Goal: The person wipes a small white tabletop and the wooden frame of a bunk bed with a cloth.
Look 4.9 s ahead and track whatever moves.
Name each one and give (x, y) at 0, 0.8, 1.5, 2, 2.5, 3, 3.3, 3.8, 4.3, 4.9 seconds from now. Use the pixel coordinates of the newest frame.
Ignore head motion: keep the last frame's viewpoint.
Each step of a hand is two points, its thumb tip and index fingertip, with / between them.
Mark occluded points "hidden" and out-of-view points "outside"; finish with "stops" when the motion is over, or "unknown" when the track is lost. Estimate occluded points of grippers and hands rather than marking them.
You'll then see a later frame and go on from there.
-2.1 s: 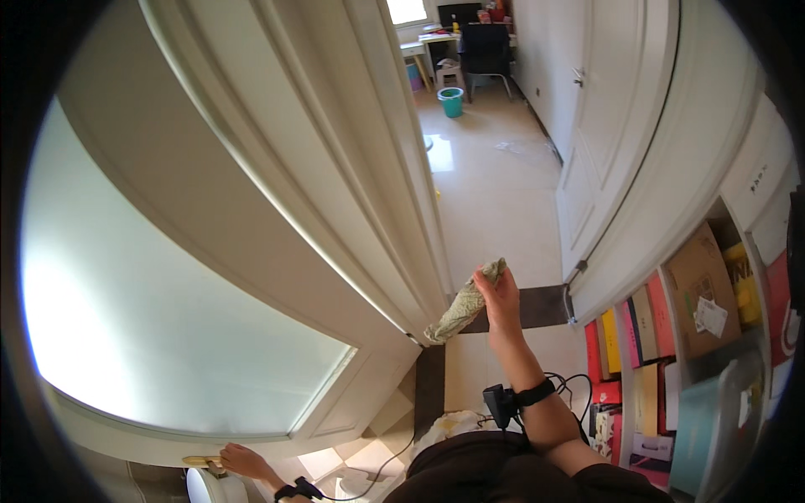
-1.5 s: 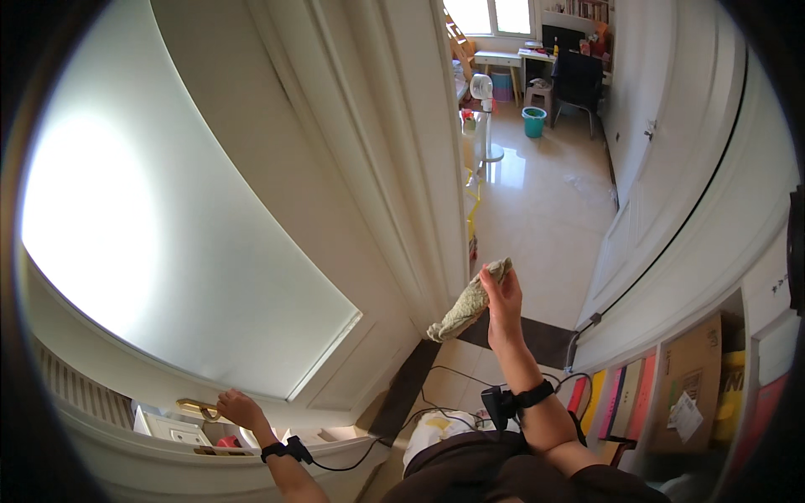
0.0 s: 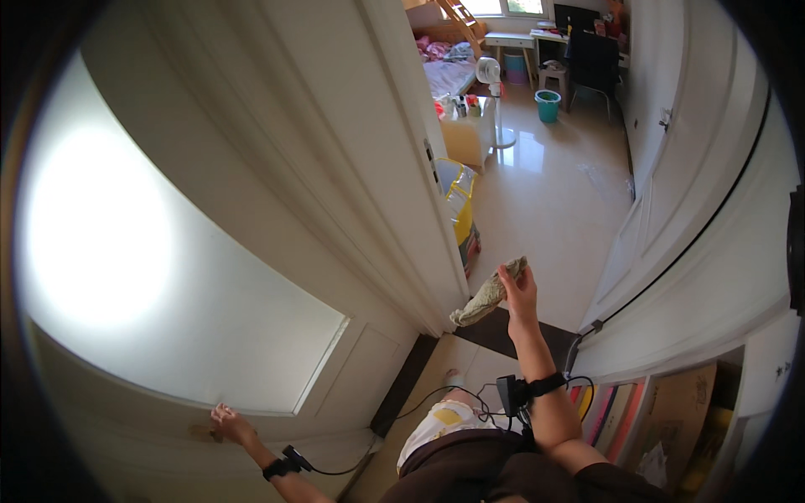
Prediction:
pale green cloth: (487, 297) (523, 173) (549, 110) (545, 83) (552, 61) (543, 48) (524, 41) (503, 28) (503, 17) (502, 20)
white door with frosted glass panel: (201, 277) (312, 243) hidden hidden hidden hidden hidden hidden hidden hidden
left hand: (223, 406)/(221, 406) (524, 178)/(521, 163) (548, 114)/(541, 111) (541, 82)/(541, 81) (547, 59)/(545, 59) (539, 46)/(537, 50) (520, 39)/(515, 41) (495, 28)/(493, 28) (499, 19)/(499, 19) (505, 21)/(506, 20)
right hand: (501, 266)/(503, 267) (529, 160)/(529, 159) (551, 105)/(555, 109) (551, 79)/(549, 80) (559, 58)/(557, 59) (547, 45)/(547, 48) (533, 42)/(533, 42) (512, 28)/(511, 27) (513, 19)/(516, 20) (500, 23)/(498, 22)

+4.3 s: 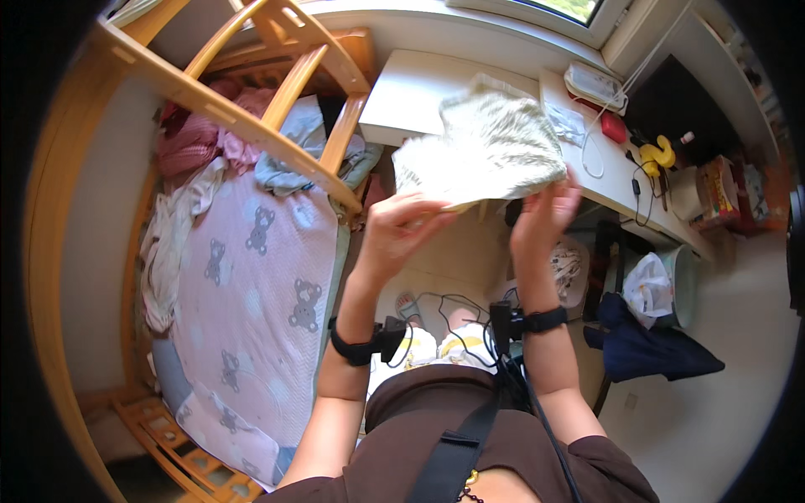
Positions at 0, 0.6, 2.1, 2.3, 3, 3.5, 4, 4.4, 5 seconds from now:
pale green cloth: (484, 148) (457, 84) (430, 83) (491, 99) (507, 102) (411, 82) (539, 128) (490, 95) (460, 92)
left hand: (452, 219)/(451, 210) (475, 121)/(482, 112) (378, 112)/(378, 116) (378, 111)/(378, 116) (379, 109)/(379, 114) (377, 112)/(378, 115) (373, 109)/(374, 114) stops
right hand: (538, 176)/(546, 160) (442, 91)/(435, 79) (416, 85)/(420, 73) (467, 97)/(480, 88) (492, 92)/(506, 92) (404, 85)/(405, 74) (530, 123)/(545, 118) (464, 95)/(485, 86) (455, 95)/(460, 79)

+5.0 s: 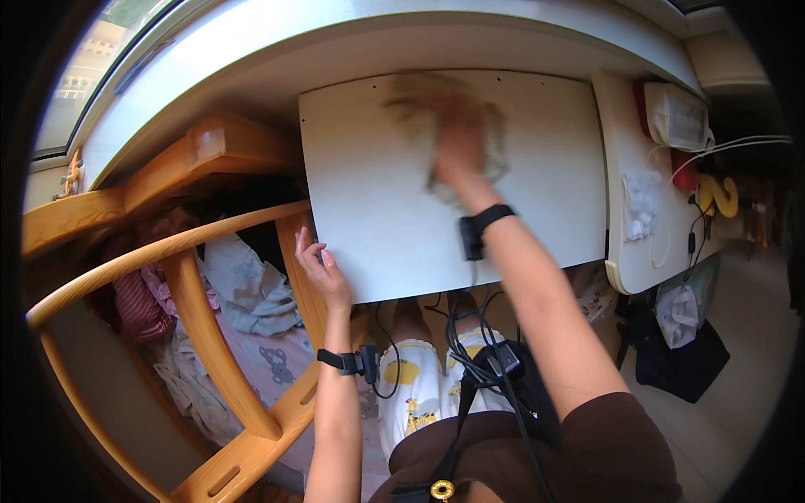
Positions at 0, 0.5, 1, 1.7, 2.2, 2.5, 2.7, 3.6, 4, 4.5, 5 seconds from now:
pale green cloth: (450, 130) (577, 191) (363, 249) (587, 207) (409, 236) (376, 249) (498, 205) (370, 218) (534, 127) (506, 162) (382, 187)
left hand: (325, 251)/(324, 246) (325, 250)/(321, 234) (270, 277)/(275, 256) (299, 288)/(306, 271) (292, 295)/(294, 276) (285, 295)/(287, 275) (290, 284)/(290, 265) (277, 280)/(281, 262) (274, 298)/(277, 280) (307, 389)/(299, 377) (318, 425)/(310, 408)
right hand: (441, 136)/(440, 100) (554, 170)/(572, 149) (337, 277)/(312, 251) (584, 220)/(602, 197) (375, 259)/(362, 228) (359, 274)/(351, 244) (482, 212)/(496, 183) (332, 243)/(321, 214) (530, 125)/(545, 108) (466, 161)/(489, 134) (343, 219)/(335, 186)

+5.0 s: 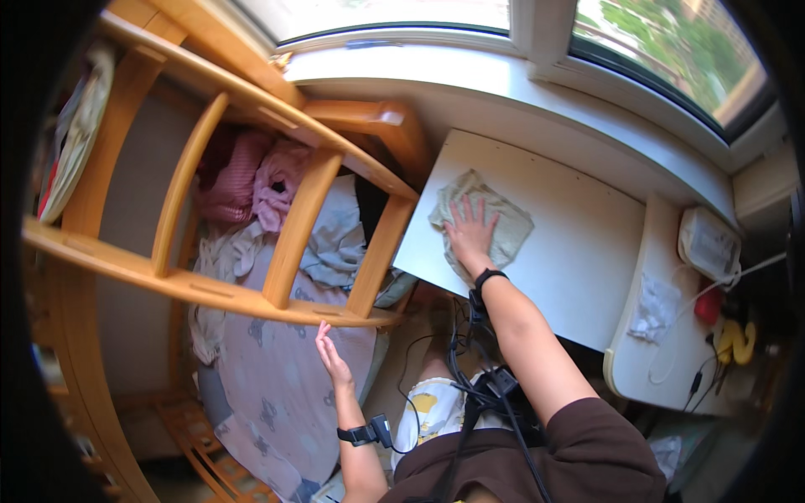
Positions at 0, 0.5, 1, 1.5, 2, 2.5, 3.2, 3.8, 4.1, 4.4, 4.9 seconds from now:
pale green cloth: (481, 221) (481, 195) (618, 251) (558, 242) (455, 248) (608, 308) (451, 260) (365, 267) (327, 304) (286, 316) (202, 385)
left hand: (322, 341)/(326, 329) (340, 303)/(348, 293) (374, 261)/(385, 257) (365, 274)/(375, 268) (340, 289)/(352, 281) (376, 297)/(388, 288) (315, 363)/(336, 359) (302, 375)/(315, 359) (331, 353)/(303, 321) (324, 361)/(304, 340) (245, 417)/(198, 400)
right hand: (446, 226)/(452, 204) (451, 191)/(457, 174) (615, 242)/(630, 237) (529, 228)/(544, 216) (441, 258)/(441, 235) (609, 309)/(626, 302) (421, 272)/(423, 254) (390, 241)/(368, 232) (355, 289)/(321, 275) (305, 331)/(276, 315) (237, 414)/(203, 373)

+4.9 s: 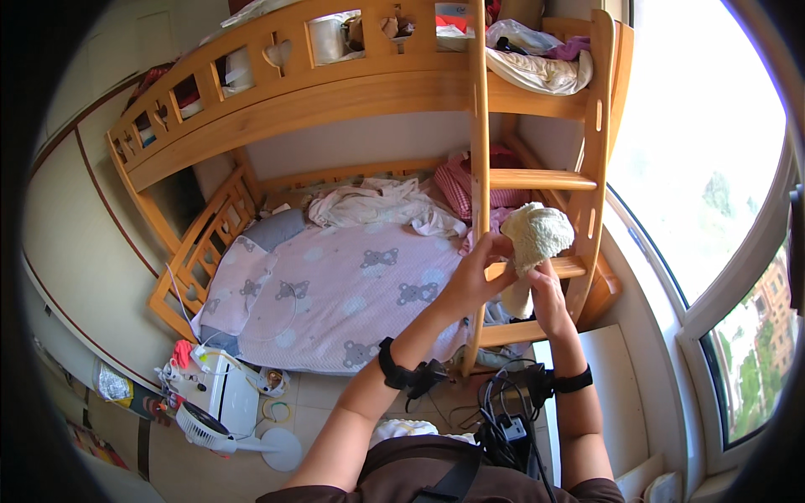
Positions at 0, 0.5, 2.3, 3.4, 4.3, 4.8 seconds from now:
pale green cloth: (535, 243) (457, 190) (326, 25) (472, 18) (413, 87) (431, 22)
left hand: (515, 277)/(515, 240) (440, 251)/(457, 233) (274, 93)/(272, 89) unknown
right hand: (534, 272)/(522, 238) (451, 199)/(459, 177) (301, 35)/(301, 25) outside (399, 87)/(407, 63) (417, 12)/outside

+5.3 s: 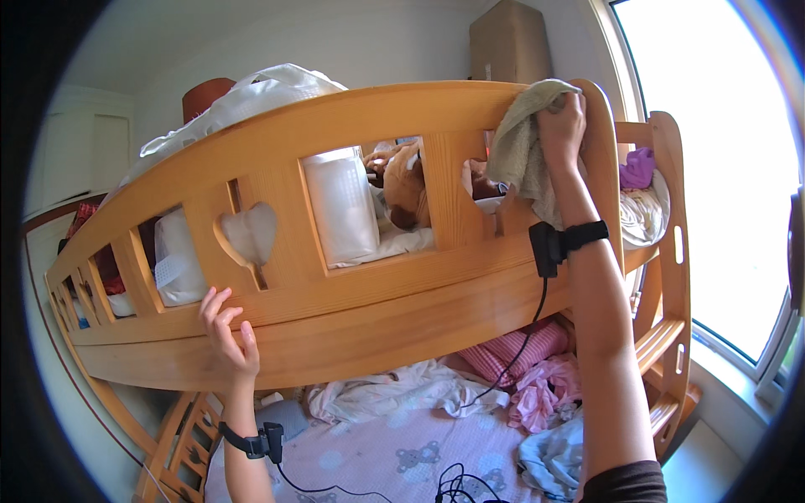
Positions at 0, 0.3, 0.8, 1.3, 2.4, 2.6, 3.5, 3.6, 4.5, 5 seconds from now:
pale green cloth: (528, 141) (525, 143) (526, 144) (563, 232) (497, 438) (495, 420) (415, 470) (399, 492) outside outside
right hand: (539, 104)/(551, 88) (526, 104)/(542, 86) (527, 105)/(543, 85) (576, 193)/(574, 174) (521, 429)/(509, 414) (534, 426)/(524, 412) (406, 471)/(391, 463) (387, 491)/(372, 485) outside outside

